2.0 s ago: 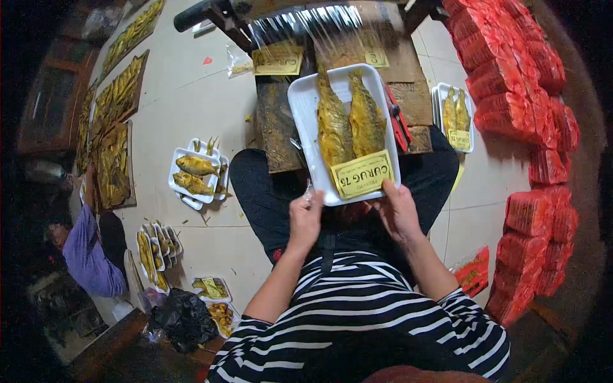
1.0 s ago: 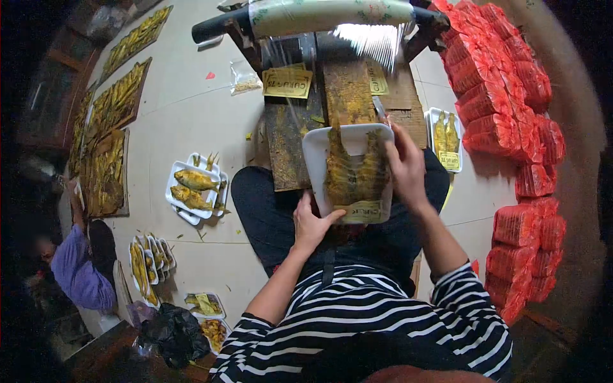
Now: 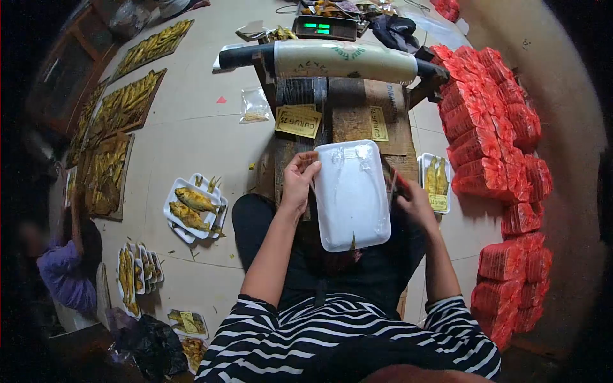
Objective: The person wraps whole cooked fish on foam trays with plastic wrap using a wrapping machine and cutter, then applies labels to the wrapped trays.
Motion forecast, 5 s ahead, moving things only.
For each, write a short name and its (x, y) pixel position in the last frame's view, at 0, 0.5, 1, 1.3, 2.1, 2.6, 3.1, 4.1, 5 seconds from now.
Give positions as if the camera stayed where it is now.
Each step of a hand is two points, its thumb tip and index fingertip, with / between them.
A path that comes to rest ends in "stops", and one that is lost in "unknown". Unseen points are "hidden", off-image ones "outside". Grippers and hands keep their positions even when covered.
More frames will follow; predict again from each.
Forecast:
white foam tray with two fish and a label: (351, 195) (351, 201) (351, 192) (351, 200) (443, 271) stops
white foam tray with two fish: (192, 208) (192, 208) (192, 208) (192, 208) (192, 208) (192, 208) (191, 207) (188, 185) (354, 183)
red utility cutter: (396, 182) (313, 138) (391, 160) (390, 162) stops
yellow paper label: (378, 124) (378, 124) (378, 124) (378, 124) (378, 124) (378, 124) (378, 124) (378, 124) (392, 119)
left hand: (318, 162)/(317, 156) (313, 160)/(317, 161) (303, 166)/(307, 167) (318, 168)/(312, 163) (431, 302)/(445, 291) (230, 227)/(229, 226) (211, 210)/(217, 206) (195, 231)/(192, 224) (313, 140)/(319, 144)
right hand: (401, 196)/(405, 177) (344, 148)/(323, 135) (401, 171)/(399, 156) (347, 153)/(349, 148) (457, 280)/(451, 274) (461, 222)/(470, 221) (317, 131)/(307, 114) (390, 118)/(395, 112) (398, 121)/(401, 114)

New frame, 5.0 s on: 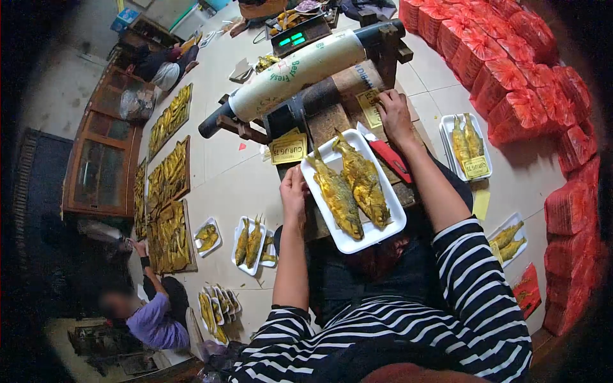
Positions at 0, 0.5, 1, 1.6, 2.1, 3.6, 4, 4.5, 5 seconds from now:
yellow paper label: (372, 107) (372, 108) (372, 110) (372, 110) (370, 109) (382, 100) (375, 97) (364, 94) (359, 226)
left hand: (296, 168)/(306, 167) (285, 198)/(288, 195) (286, 200)/(289, 196) (286, 199)/(290, 196) (286, 200)/(289, 197) (285, 201)/(288, 198) (285, 200)/(288, 197) (322, 216)/(323, 209) (285, 181)/(289, 174)
right hand: (380, 106)/(379, 97) (383, 105)/(381, 97) (384, 103)/(382, 98) (383, 103)/(383, 98) (376, 108)/(379, 99) (391, 101)/(389, 90) (386, 101)/(391, 85) (377, 97)/(377, 79) (367, 217)/(347, 205)

